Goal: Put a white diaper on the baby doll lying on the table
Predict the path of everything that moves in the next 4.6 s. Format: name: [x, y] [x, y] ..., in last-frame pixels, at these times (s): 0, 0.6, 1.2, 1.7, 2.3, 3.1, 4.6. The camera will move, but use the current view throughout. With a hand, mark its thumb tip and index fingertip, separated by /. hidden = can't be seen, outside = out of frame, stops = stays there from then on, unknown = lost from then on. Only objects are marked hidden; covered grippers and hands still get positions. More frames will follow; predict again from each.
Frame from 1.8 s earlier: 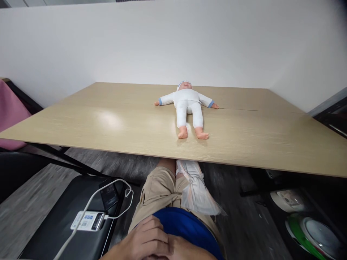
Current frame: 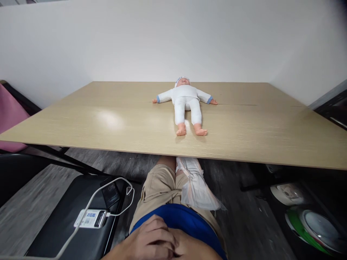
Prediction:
white disposable diaper: [195, 184] [195, 184] [195, 184] [195, 184] [195, 184] [193, 184] [190, 167]
left hand: outside/[174, 258] [166, 258]/[179, 254] outside/[178, 251] outside/[176, 250] outside/[182, 250] [184, 180]/[180, 185] [192, 184]/[195, 189]
right hand: outside/[144, 249] outside/[142, 253] outside outside/[140, 248] outside/[145, 255] [204, 183]/[205, 184] unknown

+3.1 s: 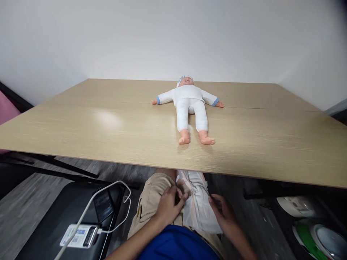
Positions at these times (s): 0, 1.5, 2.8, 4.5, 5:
baby doll in white outfit: [189, 100] [189, 100] [189, 99] [193, 88] [190, 94]
white disposable diaper: [197, 201] [198, 191] [191, 172] hidden hidden
left hand: [187, 195]/[182, 200] [201, 214]/[203, 216] [190, 135]/[206, 135] [204, 81]/[207, 68] [201, 96]/[203, 84]

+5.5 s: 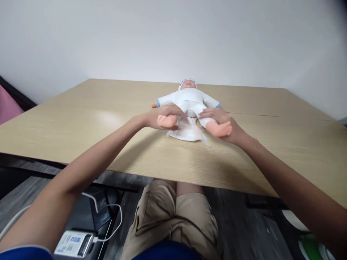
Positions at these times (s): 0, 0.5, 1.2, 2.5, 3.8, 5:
baby doll in white outfit: [189, 103] [190, 105] [188, 110] stops
white disposable diaper: [188, 129] [188, 129] [189, 128] [188, 107] [189, 116] [190, 119]
left hand: [180, 130]/[190, 123] [165, 133]/[181, 133] [180, 148]/[183, 130] [183, 94]/[183, 97] [178, 101]/[177, 102] [204, 114]/[202, 104]
right hand: [206, 125]/[199, 120] [214, 135]/[200, 132] [197, 145]/[198, 132] [195, 97]/[193, 100] [211, 121]/[214, 121] [198, 103]/[206, 109]

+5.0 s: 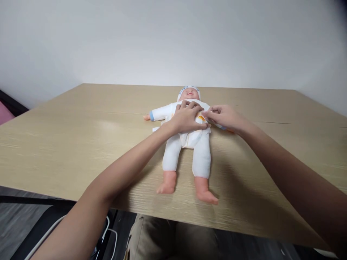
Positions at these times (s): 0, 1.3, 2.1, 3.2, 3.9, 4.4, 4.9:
left hand: [208, 127]/[205, 113] [161, 120]/[154, 126] [177, 103]/[173, 111] [188, 146]/[177, 147] [186, 147]/[179, 146] [185, 145]/[173, 133] [185, 141]/[183, 139]
right hand: [200, 113]/[210, 120] [175, 120]/[184, 116] [182, 114]/[188, 117] [192, 148]/[196, 152] [190, 149]/[194, 148] [195, 144]/[203, 138] [192, 145]/[196, 145]

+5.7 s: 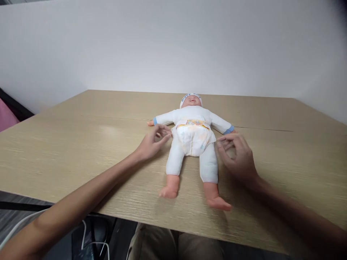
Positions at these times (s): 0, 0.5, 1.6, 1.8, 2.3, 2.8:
baby doll in white outfit: [192, 129] [192, 129] outside outside outside outside
white disposable diaper: [193, 138] [192, 139] outside outside outside outside
left hand: [170, 134]/[170, 131] [172, 122]/[165, 115] outside outside unknown
right hand: [219, 143]/[218, 140] [213, 126]/[216, 120] outside outside/[217, 259] outside outside

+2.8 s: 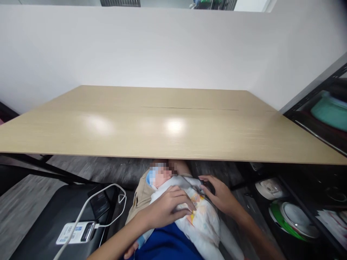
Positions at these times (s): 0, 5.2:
baby doll in white outfit: [187, 204] [194, 180]
left hand: [194, 216]/[195, 214] [160, 169]/[164, 148]

